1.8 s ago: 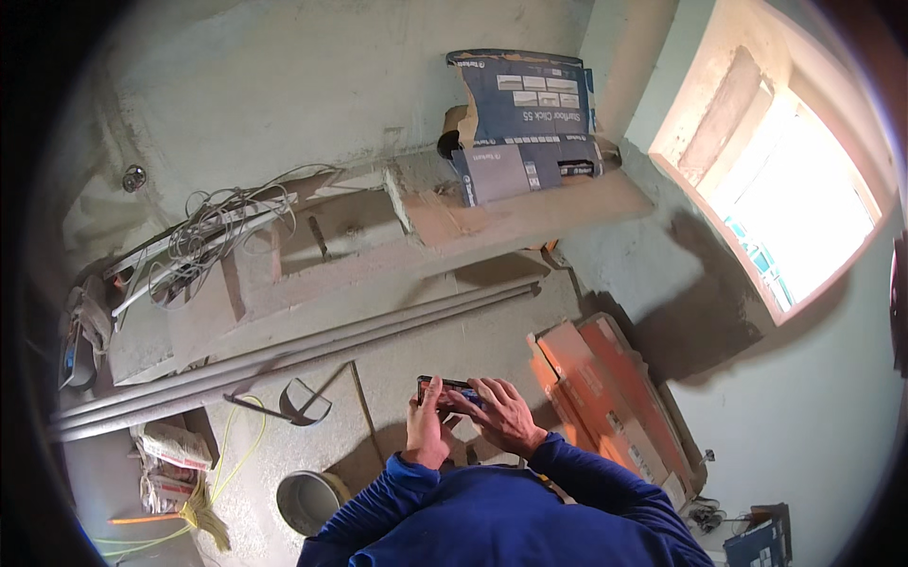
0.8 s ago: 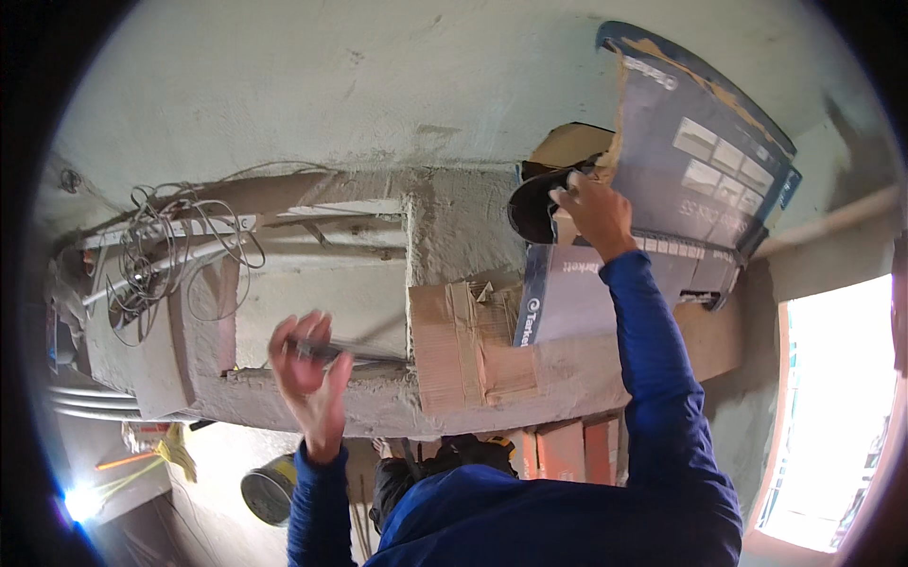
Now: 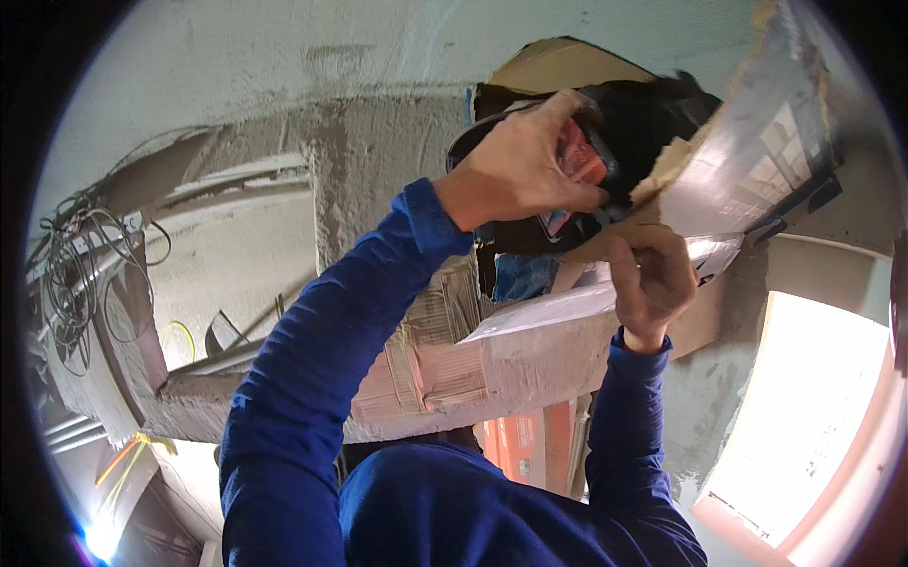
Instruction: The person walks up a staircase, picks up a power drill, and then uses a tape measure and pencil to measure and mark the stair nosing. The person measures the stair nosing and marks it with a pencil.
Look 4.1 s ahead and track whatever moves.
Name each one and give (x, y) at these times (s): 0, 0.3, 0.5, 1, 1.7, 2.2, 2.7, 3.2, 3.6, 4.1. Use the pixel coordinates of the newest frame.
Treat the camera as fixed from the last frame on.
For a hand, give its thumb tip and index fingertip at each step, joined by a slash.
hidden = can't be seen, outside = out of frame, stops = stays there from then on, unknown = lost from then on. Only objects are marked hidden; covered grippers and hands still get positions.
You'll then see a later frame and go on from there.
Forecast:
smartphone with orange screen: (579, 163) (588, 188) (601, 212) (560, 211) hidden hidden hidden hidden hidden hidden
torn blue flooring cardboard: (724, 191) (730, 189) (731, 198) (720, 202) (680, 329) hidden hidden hidden hidden hidden
left hand: (596, 200)/(586, 121) (598, 221)/(592, 147) (603, 229)/(592, 164) (521, 178)/(499, 129) (328, 481)/(318, 475) (381, 534)/(385, 532) (432, 557)/(433, 550) (466, 540)/(473, 538) (450, 531)/(457, 528) outside
right hand: (615, 243)/(627, 237) (623, 266)/(641, 254) (621, 265)/(639, 257) (595, 220)/(614, 214) (366, 446)/(352, 436) (292, 467)/(282, 458) (280, 457)/(280, 462) (307, 551)/(304, 545) outside outside

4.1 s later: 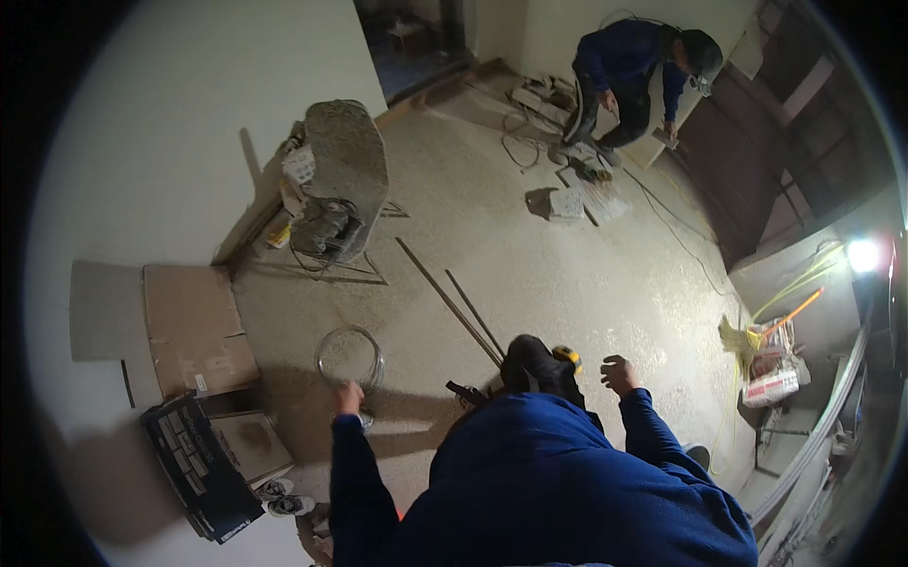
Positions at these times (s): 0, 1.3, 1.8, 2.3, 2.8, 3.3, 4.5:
left hand: (352, 381)/(359, 391) (421, 204)/(420, 219) (402, 101)/(403, 111) (397, 161)/(401, 168) (420, 89)/(417, 93) (404, 81)/(407, 85) (461, 45)/(461, 51)
right hand: (602, 370)/(602, 362) (600, 222)/(600, 225) (554, 154)/(557, 157) (552, 97)/(556, 98) (492, 43)/(492, 44) (502, 58)/(503, 63) (513, 26)/(513, 31)

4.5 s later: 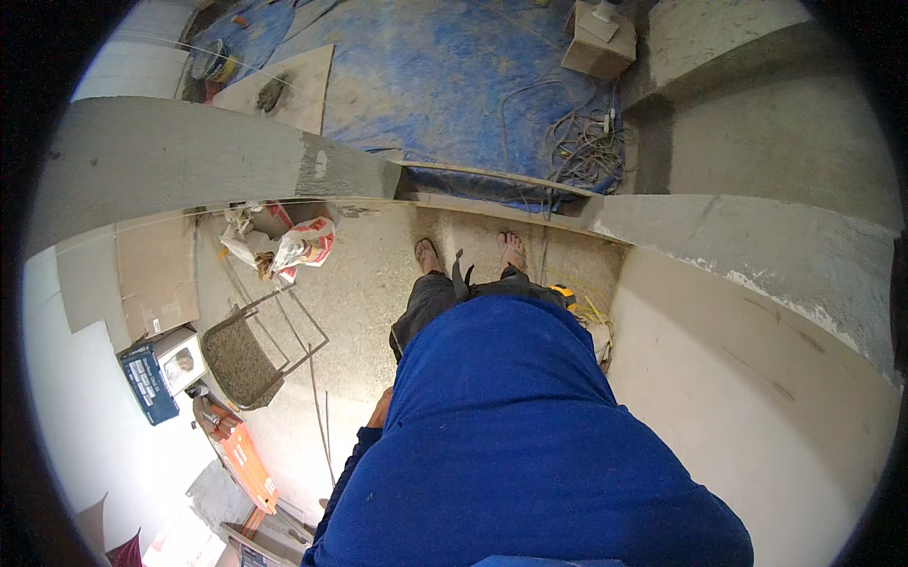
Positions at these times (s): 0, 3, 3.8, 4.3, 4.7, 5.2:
right hand: (584, 392)/(581, 383) (854, 291)/(864, 319) (853, 282)/(865, 314) (848, 286)/(862, 313) (847, 287)/(861, 318) (850, 275)/(861, 301)

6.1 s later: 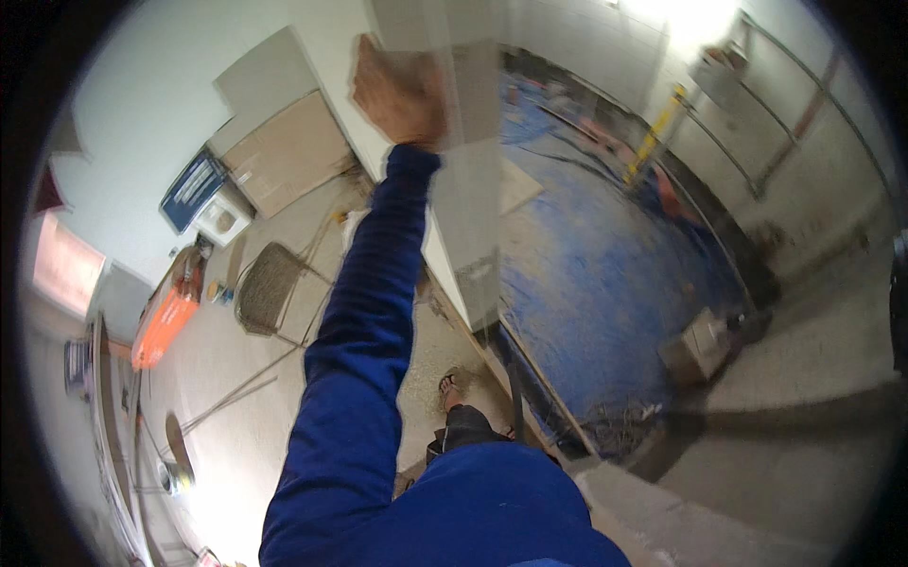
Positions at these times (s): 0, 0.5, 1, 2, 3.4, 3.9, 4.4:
left hand: (432, 62)/(365, 42) (415, 57)/(359, 37) (416, 53)/(352, 38) (389, 47)/(343, 42) (386, 48)/(335, 38) unknown

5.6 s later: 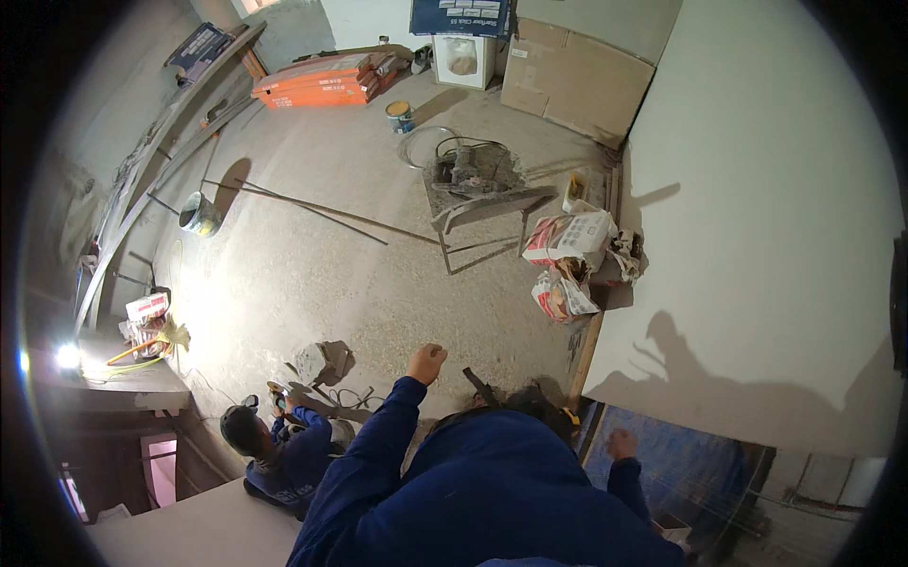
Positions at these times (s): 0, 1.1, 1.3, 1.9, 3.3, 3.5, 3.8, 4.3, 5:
corded power drill: (474, 170) (474, 170) (464, 168) (464, 173) (406, 312) (429, 353) (475, 410) (533, 435) (573, 481)
left hand: (444, 351)/(439, 349) (437, 211)/(434, 206) (443, 199)/(445, 194) (442, 200)/(441, 197) (382, 300)/(393, 305) (414, 337)/(419, 335) (473, 381)/(478, 390) (522, 441)/(517, 434) (559, 488)/(557, 474)
right hand: (614, 432)/(611, 432) (498, 200)/(501, 200) (495, 192)/(498, 191) (485, 226)/(487, 228) (507, 487)/(503, 490) (497, 524)/(496, 524) (488, 532)/(497, 531) outside/(504, 565) (608, 564)/(604, 562)

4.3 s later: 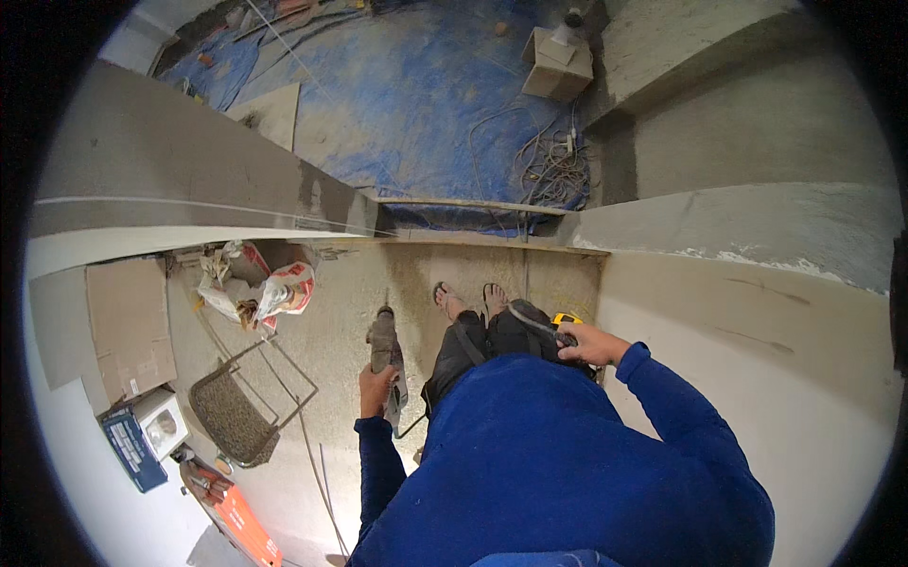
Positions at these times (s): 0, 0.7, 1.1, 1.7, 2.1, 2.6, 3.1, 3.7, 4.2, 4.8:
corded power drill: (384, 354) (430, 291) (442, 178) (348, 67) (333, 112) (355, 150) (385, 153) stops
left hand: (393, 368)/(391, 367) (436, 312)/(425, 310) (451, 182)/(439, 193) (340, 53)/(345, 55) (339, 99)/(343, 106) (378, 133)/(363, 144) (413, 135)/(399, 143) (527, 100)/(523, 105) (586, 143)/(586, 147) (523, 172)/(526, 179)
right hand: (561, 358)/(561, 346) (549, 206)/(548, 208) outside unknown

